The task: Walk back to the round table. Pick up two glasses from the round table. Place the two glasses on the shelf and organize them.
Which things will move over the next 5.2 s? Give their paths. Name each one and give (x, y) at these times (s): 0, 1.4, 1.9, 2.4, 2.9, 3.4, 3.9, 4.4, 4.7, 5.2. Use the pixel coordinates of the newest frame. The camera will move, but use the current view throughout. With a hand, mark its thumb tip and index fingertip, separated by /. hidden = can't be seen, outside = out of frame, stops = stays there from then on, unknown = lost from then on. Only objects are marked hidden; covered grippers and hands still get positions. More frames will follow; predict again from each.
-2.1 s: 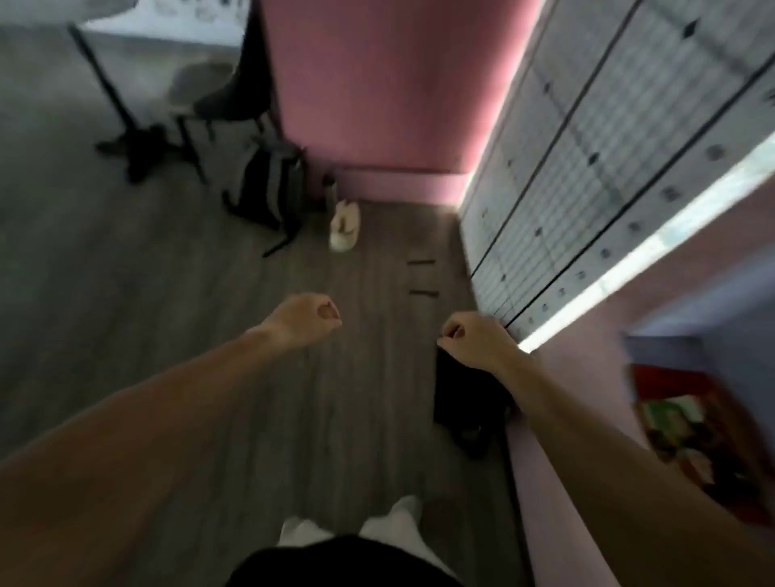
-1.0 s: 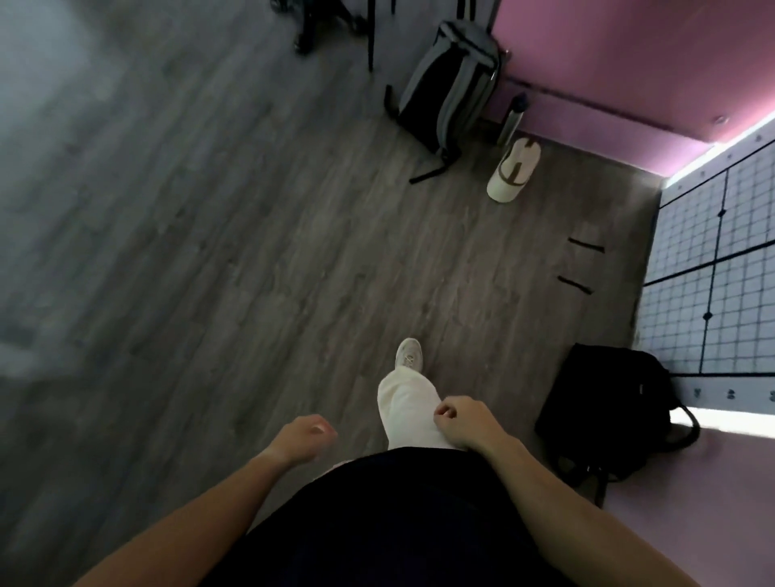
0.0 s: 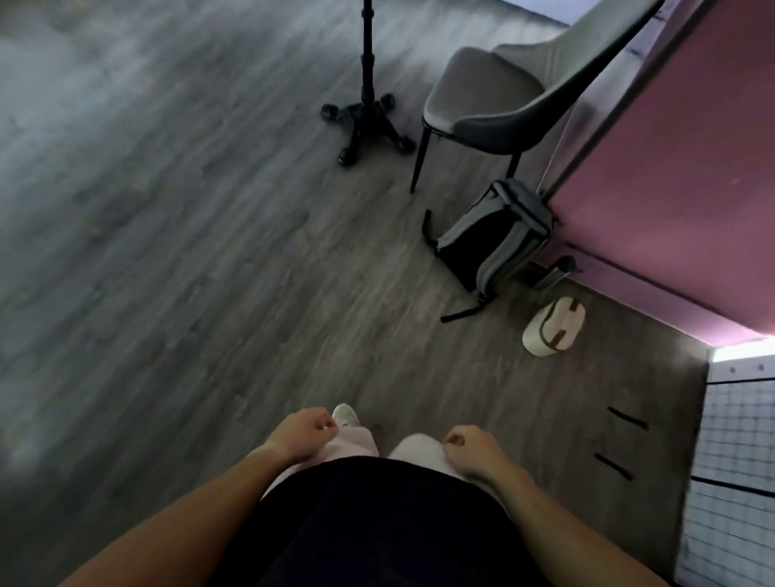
left hand: (335, 430)/(332, 438) (375, 130)/(376, 129) (355, 54)/(353, 52) outside outside outside outside outside outside outside
right hand: (451, 448)/(446, 459) (432, 151)/(434, 165) (414, 53)/(412, 63) outside outside outside outside outside outside outside

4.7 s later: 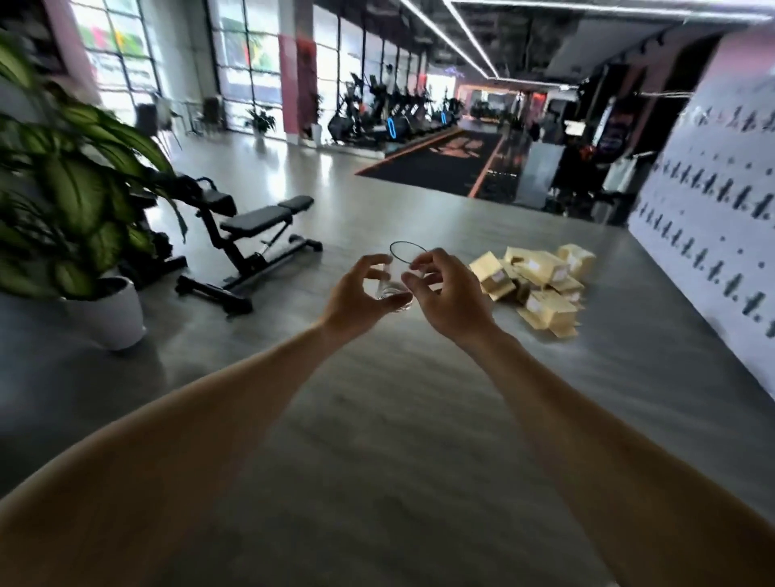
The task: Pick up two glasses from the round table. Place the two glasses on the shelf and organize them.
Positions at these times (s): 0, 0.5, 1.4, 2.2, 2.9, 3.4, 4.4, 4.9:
clear drinking glass: (402, 274) (348, 182) (200, 144) (106, 112) outside outside outside outside
left hand: (409, 298)/(392, 263) (359, 202)/(340, 173) (214, 160)/(193, 140) (119, 122)/(94, 106) (9, 110)/outside outside outside outside
right hand: (403, 274)/(413, 266) (350, 177)/(356, 173) (203, 140)/(204, 137) (105, 105)/(103, 101) outside outside outside outside

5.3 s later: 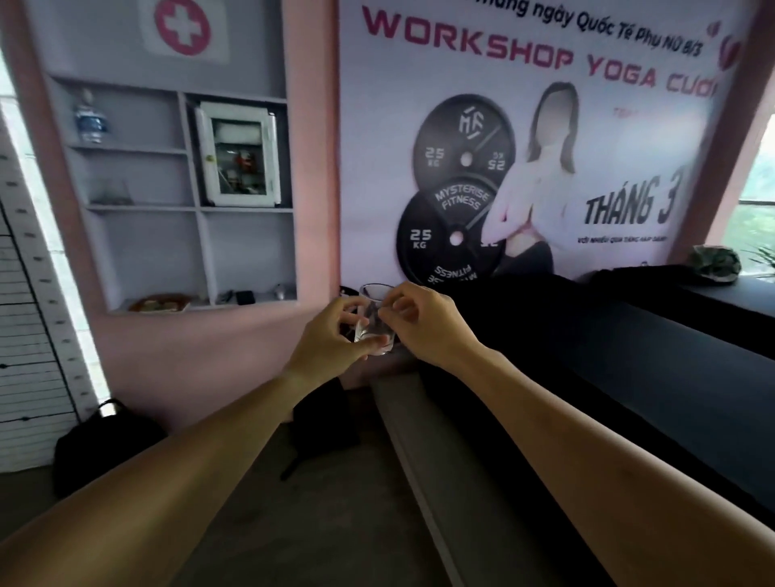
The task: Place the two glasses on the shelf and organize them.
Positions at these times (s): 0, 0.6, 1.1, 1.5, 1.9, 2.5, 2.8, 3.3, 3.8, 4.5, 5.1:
clear drinking glass: (375, 318) (287, 243) (204, 223) (170, 210) (159, 199) (146, 188) (136, 185) stops
clear drinking glass: hidden hidden (117, 192) (117, 192) (117, 192) (117, 192) (117, 192) (117, 192) (117, 192) (121, 194) (146, 193)
left hand: (390, 339)/(371, 301) (297, 260)/(280, 237) (212, 237)/(194, 220) (178, 220)/(162, 206) (166, 208)/(151, 196) (154, 195)/(133, 186) (145, 191)/(130, 182) (140, 194)/(128, 191) (140, 194)/(135, 191) (119, 194)/(113, 198) (144, 194)/(134, 197)
right hand: (382, 314)/(383, 307) (290, 241)/(288, 238) (206, 224)/(206, 218) (173, 210)/(172, 206) (160, 199)/(159, 196) (148, 189)/(148, 186) (141, 186)/(141, 183) (136, 188)/(135, 185) (144, 191)/(137, 181) (120, 184)/(118, 177) (145, 184)/(145, 184)

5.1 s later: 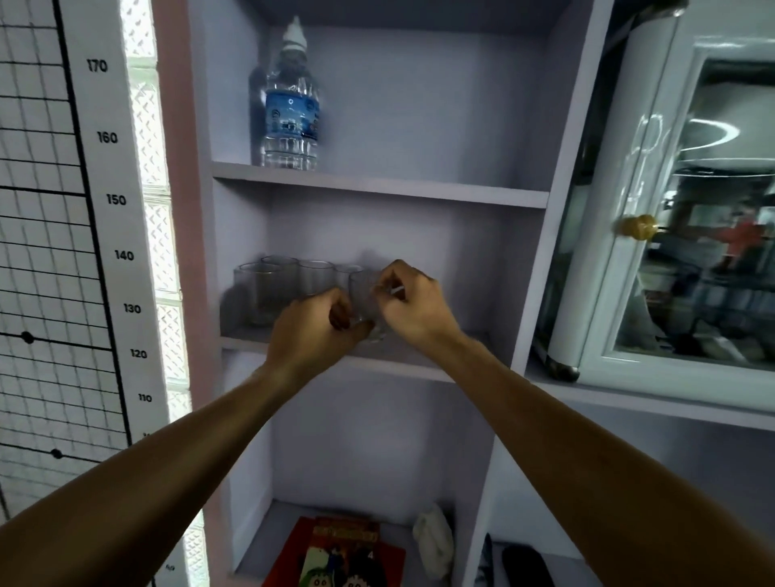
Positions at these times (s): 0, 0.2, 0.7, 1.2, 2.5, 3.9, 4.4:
clear drinking glass: (368, 304) (390, 308) (392, 300) stops
clear drinking glass: (259, 297) (259, 297) (259, 297) (259, 297) (414, 315) (425, 302) (425, 302)
left hand: (371, 319)/(343, 326) (390, 322)/(364, 332) (389, 316)/(379, 317) (386, 319)/(379, 313) (405, 334)/(377, 320) (365, 318)/(350, 269) (364, 320)/(346, 263)
right hand: (380, 290)/(378, 289) (404, 292)/(400, 291) (411, 301)/(407, 280) (405, 300)/(403, 277) (400, 290)/(408, 296) (372, 325)/(385, 273) (374, 321)/(390, 268)

